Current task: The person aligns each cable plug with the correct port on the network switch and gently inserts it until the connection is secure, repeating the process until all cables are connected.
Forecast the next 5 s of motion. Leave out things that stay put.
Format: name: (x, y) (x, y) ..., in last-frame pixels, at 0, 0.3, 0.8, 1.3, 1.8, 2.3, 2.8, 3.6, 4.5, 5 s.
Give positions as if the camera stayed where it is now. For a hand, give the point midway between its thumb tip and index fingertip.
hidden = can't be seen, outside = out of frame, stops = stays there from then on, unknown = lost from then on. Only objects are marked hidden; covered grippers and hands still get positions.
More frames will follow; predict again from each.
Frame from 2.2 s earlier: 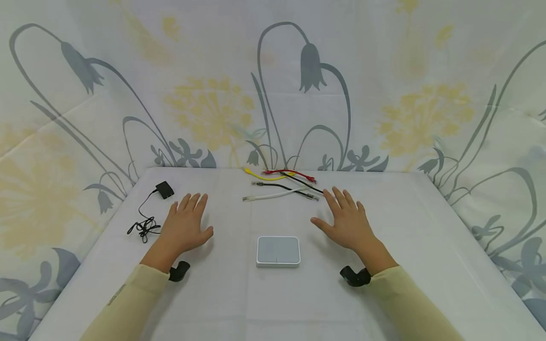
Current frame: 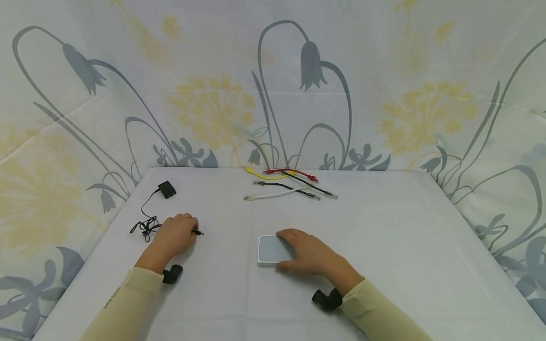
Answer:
black power adapter with cord: (150, 224) (152, 224) (158, 224) (165, 228) (178, 228) (185, 229) (192, 230) (195, 232) stops
left hand: (198, 233) (201, 232) (207, 232) (217, 237) (227, 240) (239, 243) (244, 243) (249, 244) stops

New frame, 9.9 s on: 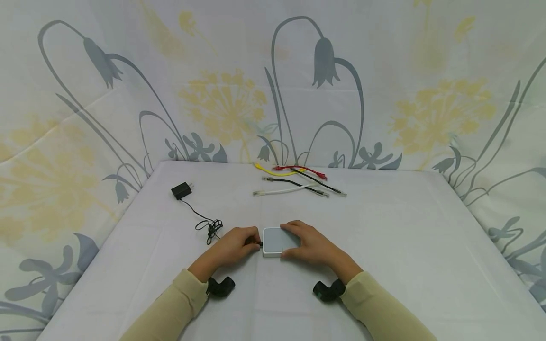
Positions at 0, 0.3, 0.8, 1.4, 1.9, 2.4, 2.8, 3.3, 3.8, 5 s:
white and gray network switch: (282, 242) (282, 242) (282, 241) (280, 240) (275, 240) (267, 241) (258, 240) (250, 237) (239, 228) (237, 223)
black power adapter with cord: (211, 225) (211, 225) (211, 225) (210, 223) (209, 219) (208, 216) (208, 212) (213, 205) (213, 194) (213, 194)
left hand: (263, 245) (264, 245) (265, 245) (263, 241) (258, 236) (254, 228) (253, 220) (258, 233) (250, 228) (248, 223)
right hand: (282, 238) (282, 239) (283, 238) (282, 238) (280, 234) (273, 234) (264, 231) (256, 225) (250, 219) (258, 194)

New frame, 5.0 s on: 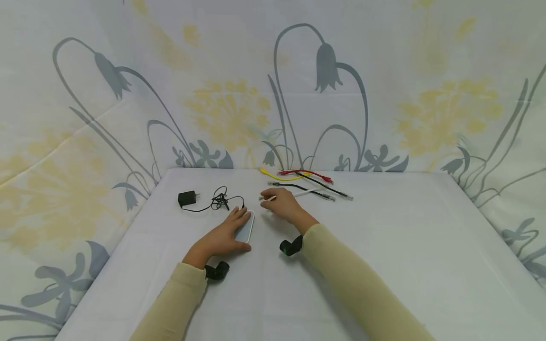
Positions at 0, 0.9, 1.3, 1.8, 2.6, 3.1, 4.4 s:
white ethernet cable: (295, 195) (298, 194) (298, 196) (300, 196) (300, 198) (294, 204) (299, 229)
right hand: (264, 199) (274, 199) (274, 202) (273, 199) (269, 196) (262, 202) (267, 226)

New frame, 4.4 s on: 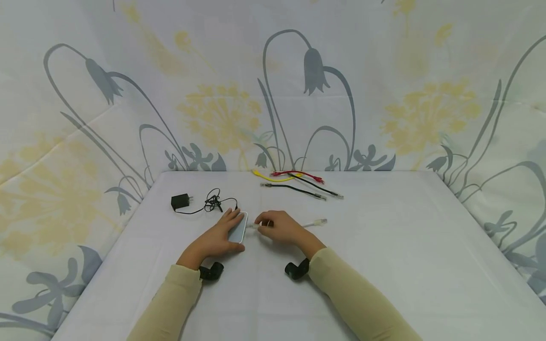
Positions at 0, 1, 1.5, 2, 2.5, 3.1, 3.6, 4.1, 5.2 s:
white ethernet cable: (291, 227) (291, 233) (291, 233) (290, 233) (290, 235) stops
right hand: (260, 226) (260, 235) (260, 236) (259, 236) stops

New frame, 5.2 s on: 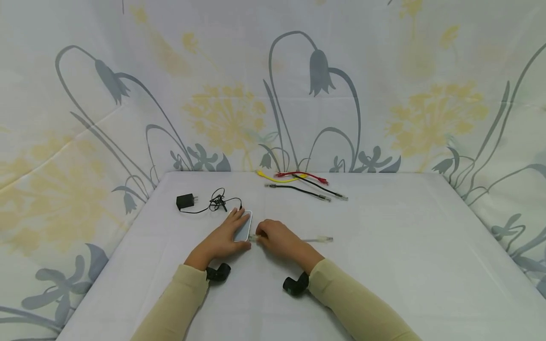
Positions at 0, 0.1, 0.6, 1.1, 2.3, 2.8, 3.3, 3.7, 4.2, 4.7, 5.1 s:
white ethernet cable: (294, 240) (294, 239) (296, 240) (296, 240) (283, 241) stops
black ethernet cable: (297, 189) (297, 189) (297, 189) (297, 189) (297, 189) (297, 189) (298, 190) (300, 193) (304, 197) (307, 198) (309, 198)
right hand: (259, 237) (259, 237) (260, 239) (258, 236) (262, 201) (269, 193) (273, 191) (275, 192) (278, 196) stops

